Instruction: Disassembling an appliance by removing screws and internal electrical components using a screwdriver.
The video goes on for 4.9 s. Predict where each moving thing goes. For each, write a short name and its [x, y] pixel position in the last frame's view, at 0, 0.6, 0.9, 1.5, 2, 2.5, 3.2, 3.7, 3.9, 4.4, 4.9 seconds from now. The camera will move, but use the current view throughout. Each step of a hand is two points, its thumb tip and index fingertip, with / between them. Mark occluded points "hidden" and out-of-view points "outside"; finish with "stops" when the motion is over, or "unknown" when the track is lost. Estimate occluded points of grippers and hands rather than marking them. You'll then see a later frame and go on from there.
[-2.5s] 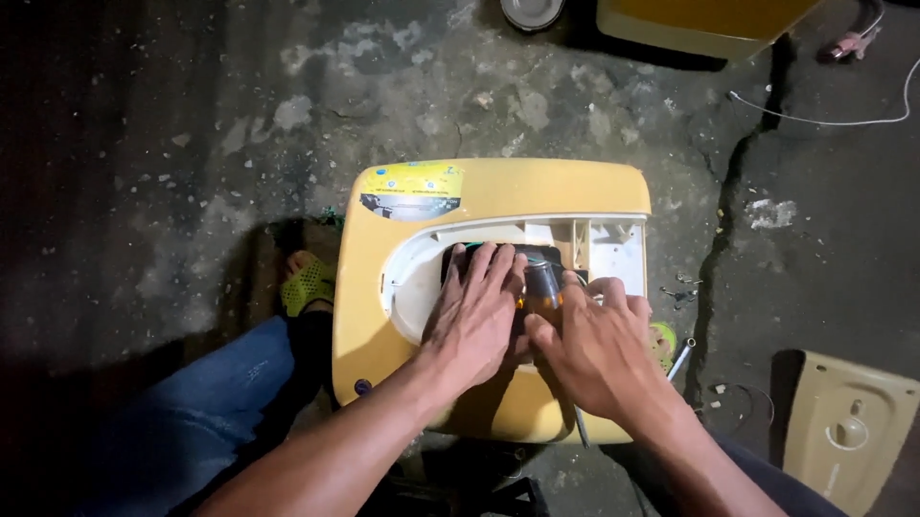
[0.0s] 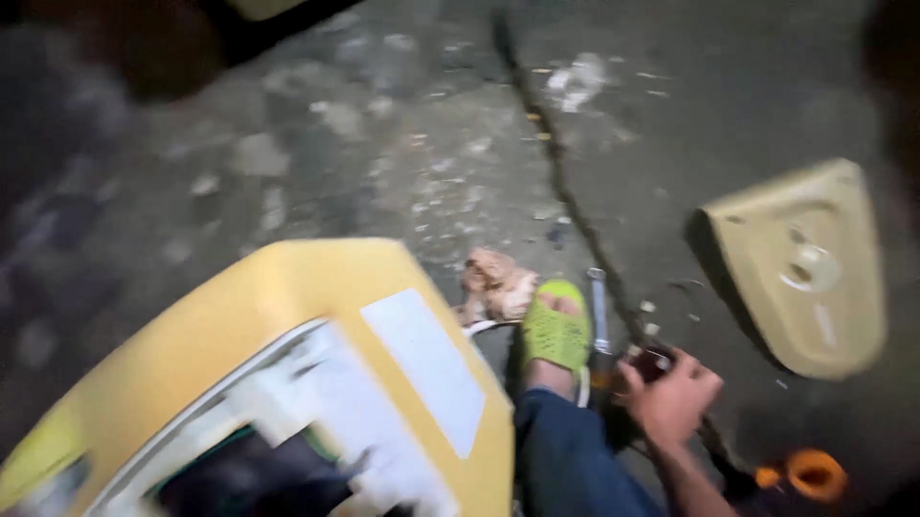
dark maroon thermostat module with wires: [650, 365] [714, 338] outside outside outside [219, 507] outside [277, 486] [274, 487] [275, 473] [258, 466]
left hand: [89, 492]/[100, 490] outside outside outside outside outside/[199, 496] outside/[230, 474] outside/[234, 448] outside/[226, 456] outside/[223, 454] [225, 510]/[208, 446]
right hand: [633, 369]/[682, 356] [715, 340]/[740, 342] outside outside outside/[279, 475] [275, 478]/[286, 443] [199, 516]/[282, 494] [256, 505]/[327, 424] [256, 502]/[326, 425] [280, 477]/[349, 426] [256, 469]/[324, 425]

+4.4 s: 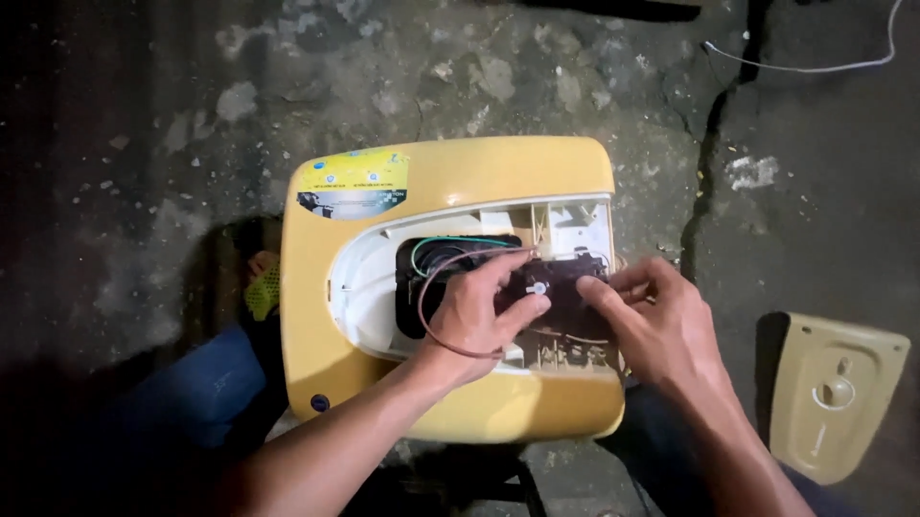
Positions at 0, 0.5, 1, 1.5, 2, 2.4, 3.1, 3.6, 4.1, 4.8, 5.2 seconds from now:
dark maroon thermostat module with wires: [563, 293] [559, 281] [523, 262] [521, 293] [519, 289] [522, 296] [518, 295] [522, 284] [522, 293] stops
left hand: [546, 305]/[530, 260] [540, 292]/[520, 249] [508, 278]/[486, 240] [490, 305]/[485, 259] [491, 301]/[487, 255] [492, 307]/[489, 265] [491, 304]/[485, 259] [494, 302]/[490, 265] [496, 314]/[493, 262] [499, 329]/[494, 260] [508, 347]/[513, 260]
right hand: [576, 297]/[608, 298] [571, 281]/[598, 287] [601, 268]/[588, 283] [547, 318]/[566, 289] [552, 306]/[567, 302] [557, 314]/[574, 289] [563, 302]/[566, 295] [561, 308]/[571, 300] [565, 316]/[571, 304] [559, 327]/[568, 319] [555, 340]/[591, 345]

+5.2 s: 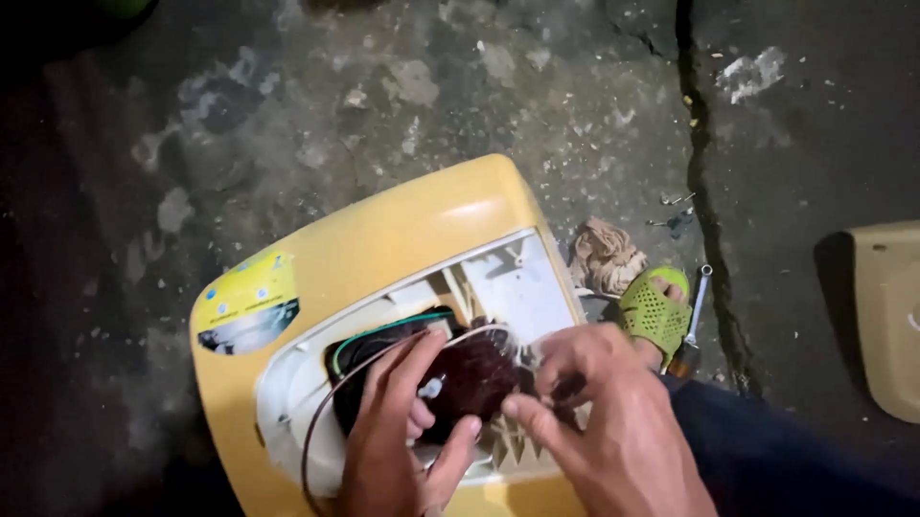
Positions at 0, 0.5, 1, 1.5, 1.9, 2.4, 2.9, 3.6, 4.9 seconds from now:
dark maroon thermostat module with wires: [466, 378] [468, 371] [423, 382] [461, 364] [462, 365] [462, 363] [465, 362] [468, 369] [457, 377]
left hand: [468, 435]/[435, 342] [456, 412]/[429, 348] [401, 423]/[375, 357] [437, 397]/[413, 336] [438, 394]/[414, 335] [438, 390]/[414, 334] [440, 386]/[413, 334] [444, 395]/[417, 342] [434, 422]/[414, 345]
right hand: [516, 413]/[557, 409] [518, 408]/[522, 371] [516, 411]/[535, 370] [532, 385]/[539, 371] [530, 378]/[527, 365] [526, 379]/[522, 365] [521, 379]/[527, 349] [521, 380]/[534, 361] [511, 388]/[528, 354]

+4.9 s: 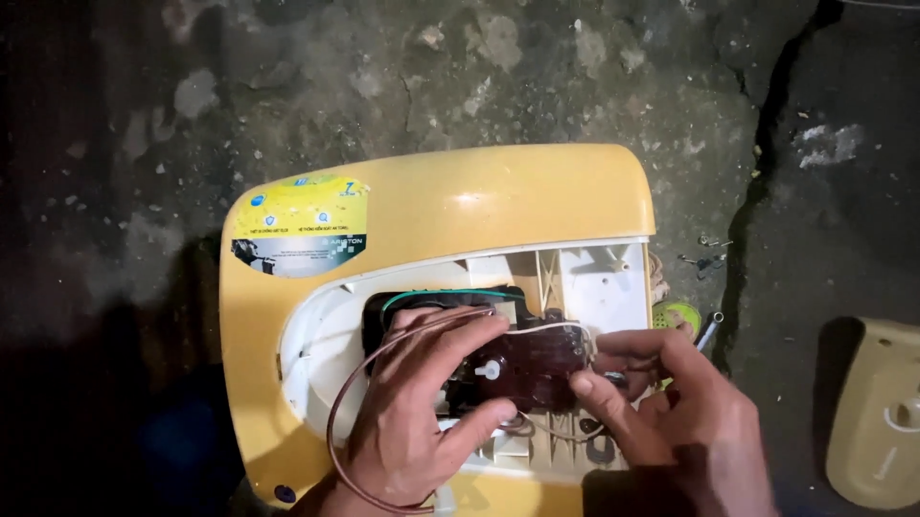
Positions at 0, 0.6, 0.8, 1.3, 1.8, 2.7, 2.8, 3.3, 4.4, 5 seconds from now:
dark maroon thermostat module with wires: [532, 368] [556, 388] [580, 409] outside outside outside outside [469, 386] [530, 395] [534, 376]
left hand: [504, 412]/[505, 325] [516, 408]/[513, 348] [531, 444]/[524, 382] outside outside/[323, 428] [352, 504]/outside [341, 442]/outside outside/[335, 325] [513, 458]/[474, 330] [518, 442]/[479, 333]
right hand: [584, 393]/[605, 360] outside/[796, 468] [707, 500]/[709, 430] outside/[559, 406] outside/[548, 479] outside/[446, 493] outside [564, 414]/[581, 352] [555, 457]/[592, 374] [568, 451]/[598, 391]

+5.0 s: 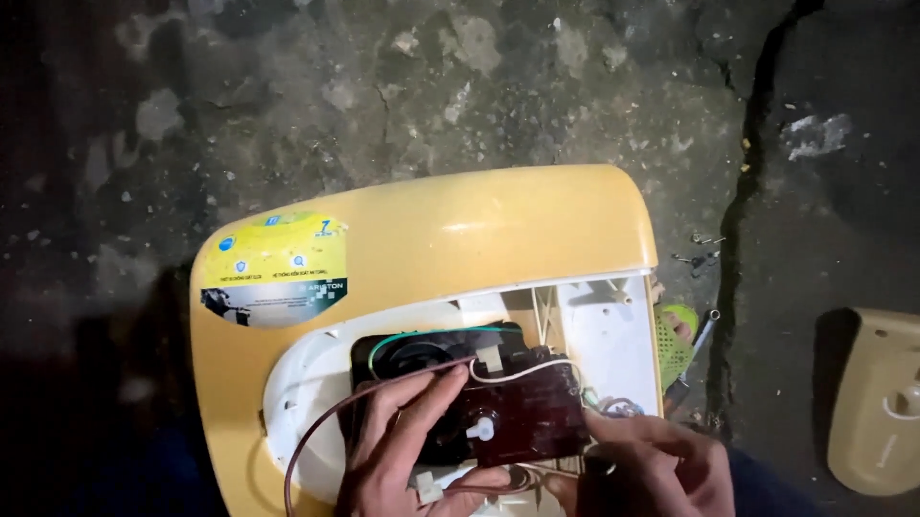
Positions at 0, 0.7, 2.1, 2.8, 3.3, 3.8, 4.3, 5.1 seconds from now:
dark maroon thermostat module with wires: [523, 414] [530, 415] [518, 427] [523, 424] [527, 428] [527, 439] [518, 438] [512, 441]
left hand: [508, 483]/[466, 377] [521, 479]/[481, 382] [512, 483]/[468, 385] [499, 479]/[501, 412] [494, 474]/[524, 415] [501, 489]/[511, 442] [500, 490]/[478, 456] [491, 481]/[473, 447]
right hand: [559, 485]/[586, 426] [569, 457]/[600, 430] [630, 484]/[631, 447] [574, 452]/[641, 457] [644, 478]/[652, 453] [642, 447]/[628, 398] [640, 435]/[567, 397] [600, 394]/[591, 394]

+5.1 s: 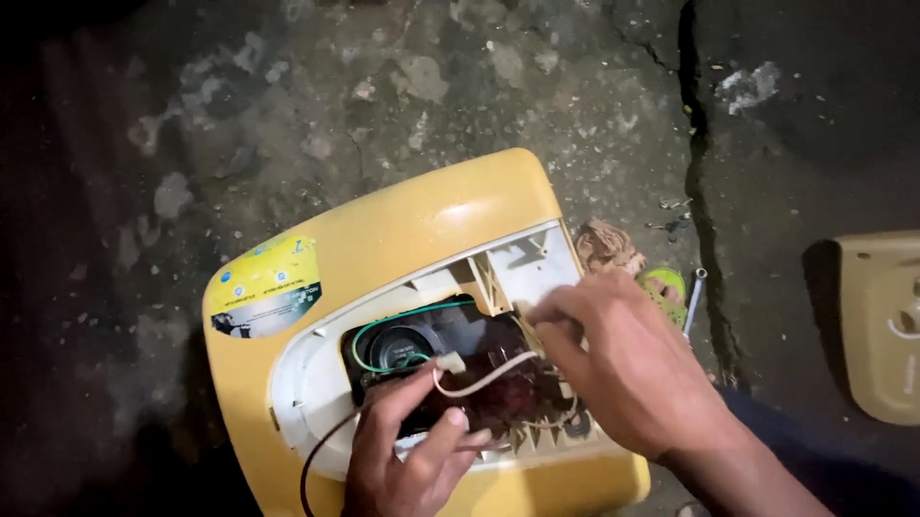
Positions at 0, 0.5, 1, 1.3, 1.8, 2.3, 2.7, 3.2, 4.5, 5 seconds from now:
dark maroon thermostat module with wires: [486, 388] [493, 385] [490, 382] [485, 385] [483, 393] [476, 377] [481, 375] [478, 370] [498, 360] [509, 360]
green ground wire: [410, 310] [414, 308] [416, 306] [420, 302] [424, 304] [451, 293] [442, 290] [441, 289] [454, 271] [454, 271]
left hand: [476, 429]/[449, 392] [475, 428]/[464, 409] [468, 428]/[453, 404] [471, 428]/[460, 417] [462, 426]/[461, 415] [467, 425]/[462, 365] [452, 423]/[467, 363] [453, 426]/[461, 362] [475, 464]/[412, 371] [504, 507]/[494, 511]
right hand: [549, 331]/[547, 336] [546, 331]/[543, 352] [545, 337]/[518, 326] [521, 323]/[519, 356] [485, 286]/[520, 370] [513, 368]/[547, 352] [515, 373]/[547, 359] [523, 352]/[542, 355] [518, 338]/[531, 323] [533, 338]/[545, 323]

